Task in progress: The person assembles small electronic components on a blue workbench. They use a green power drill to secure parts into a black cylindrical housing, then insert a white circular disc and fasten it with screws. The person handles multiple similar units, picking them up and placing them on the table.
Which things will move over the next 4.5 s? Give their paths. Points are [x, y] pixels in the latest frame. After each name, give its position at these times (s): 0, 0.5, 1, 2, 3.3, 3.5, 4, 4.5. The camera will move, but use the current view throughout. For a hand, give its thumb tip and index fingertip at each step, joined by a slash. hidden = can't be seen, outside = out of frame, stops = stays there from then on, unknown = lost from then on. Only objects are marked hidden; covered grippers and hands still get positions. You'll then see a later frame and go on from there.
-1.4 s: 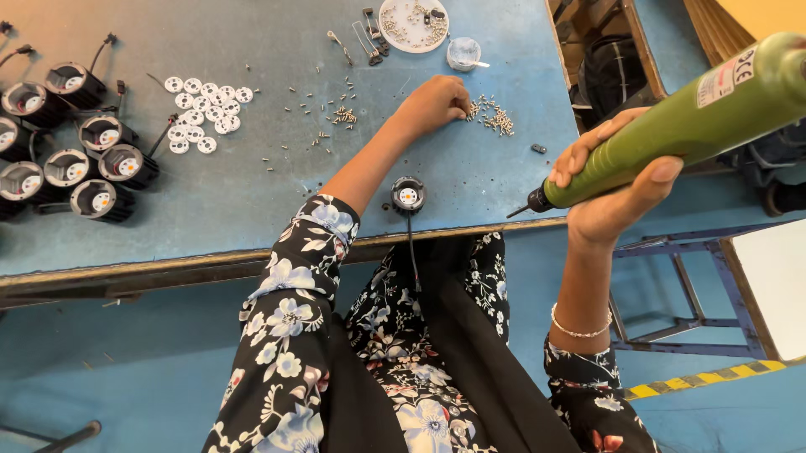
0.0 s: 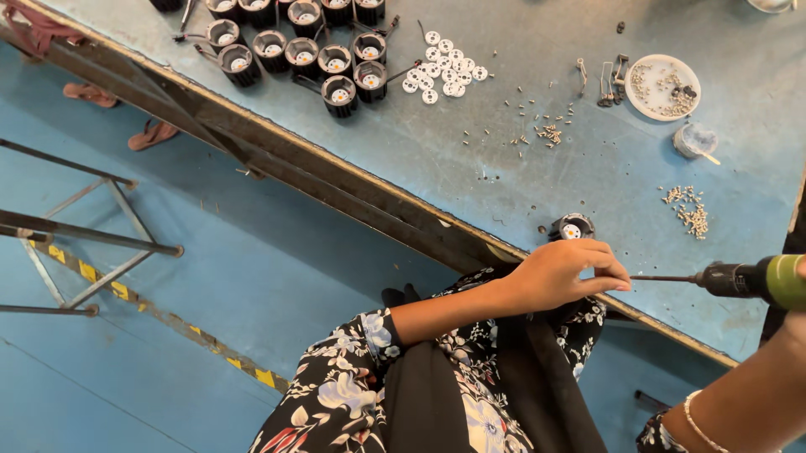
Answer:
green electric screwdriver: [778, 281] [801, 264] outside [803, 219] [778, 212] [782, 210] [776, 208] [764, 199]
small silver screw: [635, 277] [631, 278] [639, 244] [642, 238] hidden hidden hidden hidden
left hand: [622, 289]/[621, 282] [627, 286]/[617, 274] [602, 268]/[609, 213] [576, 266]/[583, 241] [582, 269]/[586, 245] stops

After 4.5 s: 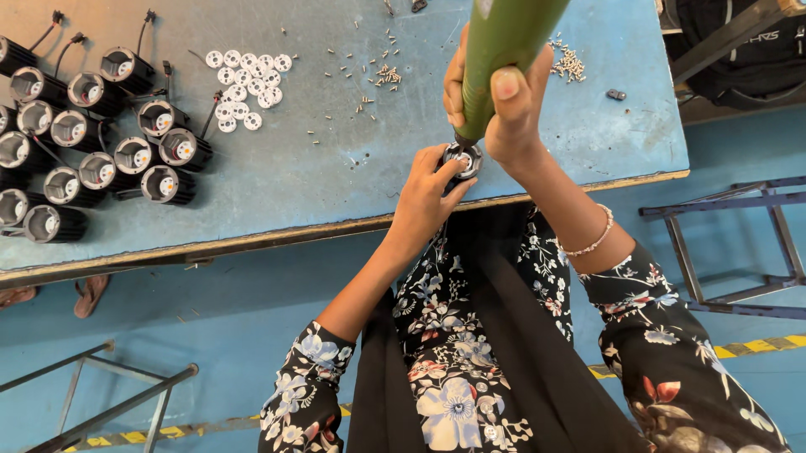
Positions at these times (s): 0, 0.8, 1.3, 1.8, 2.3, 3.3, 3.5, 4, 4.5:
green electric screwdriver: [501, 48] [518, 45] [517, 42] [494, 40] [496, 38] [488, 40] [491, 39] [514, 34] [504, 33]
right hand: [509, 78]/[470, 78] [547, 60]/[490, 55] [538, 63]/[482, 55] [504, 76]/[460, 82] [506, 65]/[463, 74] [494, 71]/[460, 82] [500, 65]/[462, 71] [536, 49]/[481, 65] [526, 43]/[476, 63]

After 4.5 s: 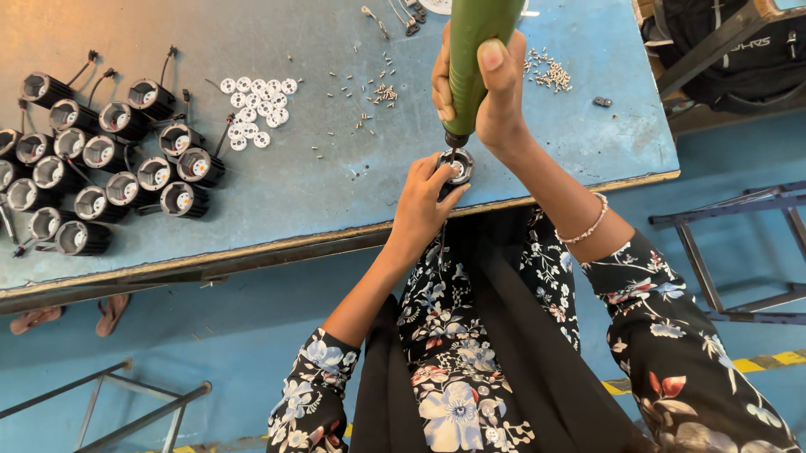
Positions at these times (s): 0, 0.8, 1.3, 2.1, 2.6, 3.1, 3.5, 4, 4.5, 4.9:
green electric screwdriver: [476, 45] [474, 43] [475, 45] [470, 40] [481, 37] [521, 55] [504, 63] stops
right hand: [491, 51]/[457, 74] [487, 62]/[449, 78] [499, 53]/[450, 62] [495, 55]/[449, 72] [510, 58]/[450, 70] [548, 84]/[481, 75] [531, 77]/[474, 78] [527, 77]/[472, 76] [528, 73]/[473, 72] [510, 76]/[473, 79]

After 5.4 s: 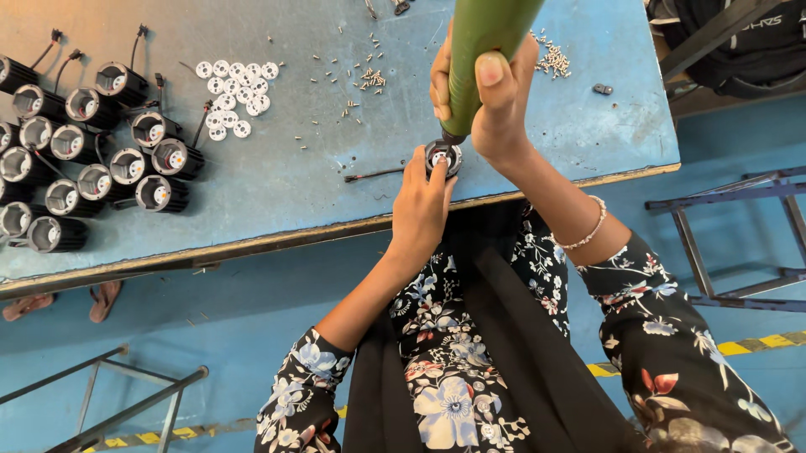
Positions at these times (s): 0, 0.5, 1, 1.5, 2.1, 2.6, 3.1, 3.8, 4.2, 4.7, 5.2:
green electric screwdriver: [485, 43] [478, 38] [469, 36] [471, 33] [468, 42] [458, 39] [462, 35] [449, 34] [451, 37] [475, 32] [464, 27]
right hand: [492, 67]/[455, 70] [487, 54]/[451, 66] [480, 50]/[447, 68] [484, 38]/[449, 58] [470, 74]/[445, 81] [462, 69]/[435, 80] [470, 60]/[438, 70] [459, 54]/[434, 70] [457, 55]/[433, 73] [482, 67]/[444, 73] [478, 46]/[440, 60]

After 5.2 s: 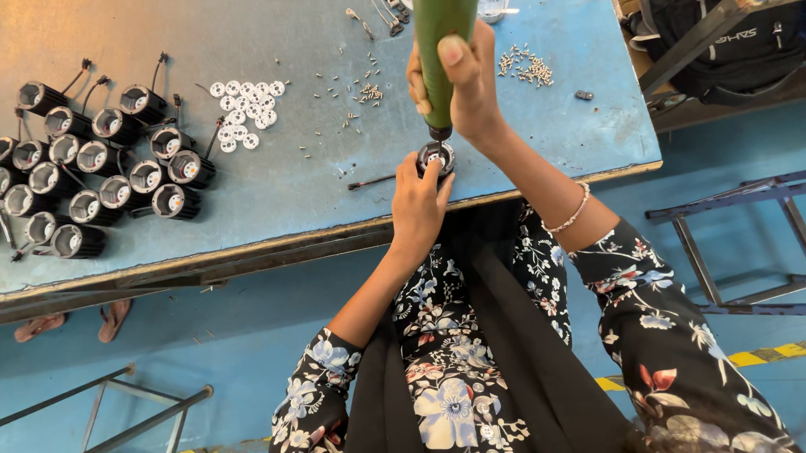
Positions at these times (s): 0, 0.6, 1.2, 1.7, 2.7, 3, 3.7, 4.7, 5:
green electric screwdriver: [443, 35] [576, 38] [582, 81] [578, 77] [543, 47] [558, 46] [524, 42] [501, 46] [499, 49]
black cylindrical housing with wire: [436, 160] [440, 173] [445, 177] [446, 183] [438, 160] [434, 153] [435, 154] [443, 161] [444, 161]
small silver screw: hidden [491, 130] [489, 143] [483, 137] [439, 148] [445, 158] [429, 140] stops
left hand: [451, 177]/[435, 160] [449, 192]/[440, 170] [437, 198]/[439, 177] [437, 210]/[443, 182] [456, 178]/[445, 148] [456, 168]/[453, 155] [451, 168]/[439, 144] [449, 186]/[440, 164] [451, 185]/[440, 162]
right hand: [454, 48]/[426, 67] outside/[580, 36] [616, 61]/[579, 70] [607, 61]/[575, 69] [618, 33]/[535, 44] [614, 29]/[564, 68] [593, 27]/[511, 71] [557, 34]/[480, 58] [555, 41]/[479, 62]

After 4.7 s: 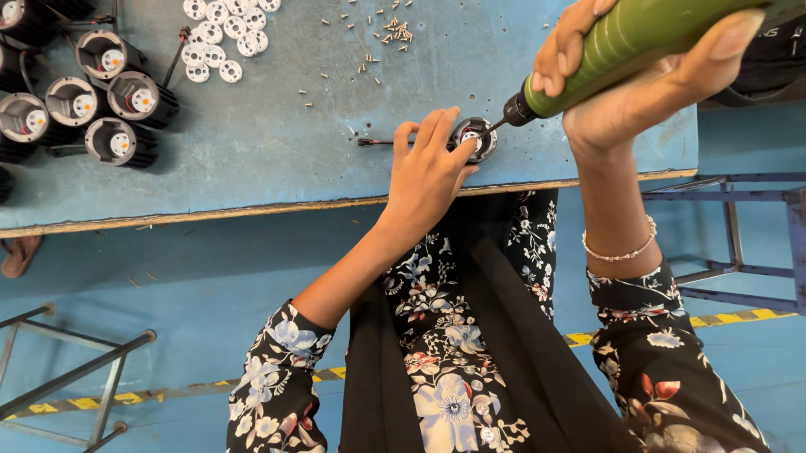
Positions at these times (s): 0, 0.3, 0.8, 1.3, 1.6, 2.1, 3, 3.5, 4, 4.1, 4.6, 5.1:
green electric screwdriver: [649, 35] [639, 36] [626, 35] [596, 33] [586, 29] [578, 26] [567, 19] [576, 4] outside outside outside outside
black cylindrical housing with wire: [472, 140] [474, 139] [473, 137] [470, 135] [470, 133] [470, 132] [470, 128] [471, 127] [469, 122] stops
left hand: [472, 170]/[469, 143] [475, 170]/[470, 142] [479, 168]/[470, 137] [477, 163]/[468, 138] [478, 161]/[469, 135] [479, 160]/[469, 135] [477, 157]/[469, 132] [477, 156]/[469, 131] [477, 151]/[469, 126] stops
right hand: [764, 55]/[597, 36] [747, 60]/[590, 40] [712, 70]/[572, 38] [674, 43]/[550, 32] [629, 52]/[533, 36] [644, 42]/[535, 30] [636, 29]/[531, 33] [632, 18]/[533, 12] [617, 6]/[530, 7] [616, 1]/[530, 1] [596, 20]/[518, 12] [594, 22]/[515, 18]

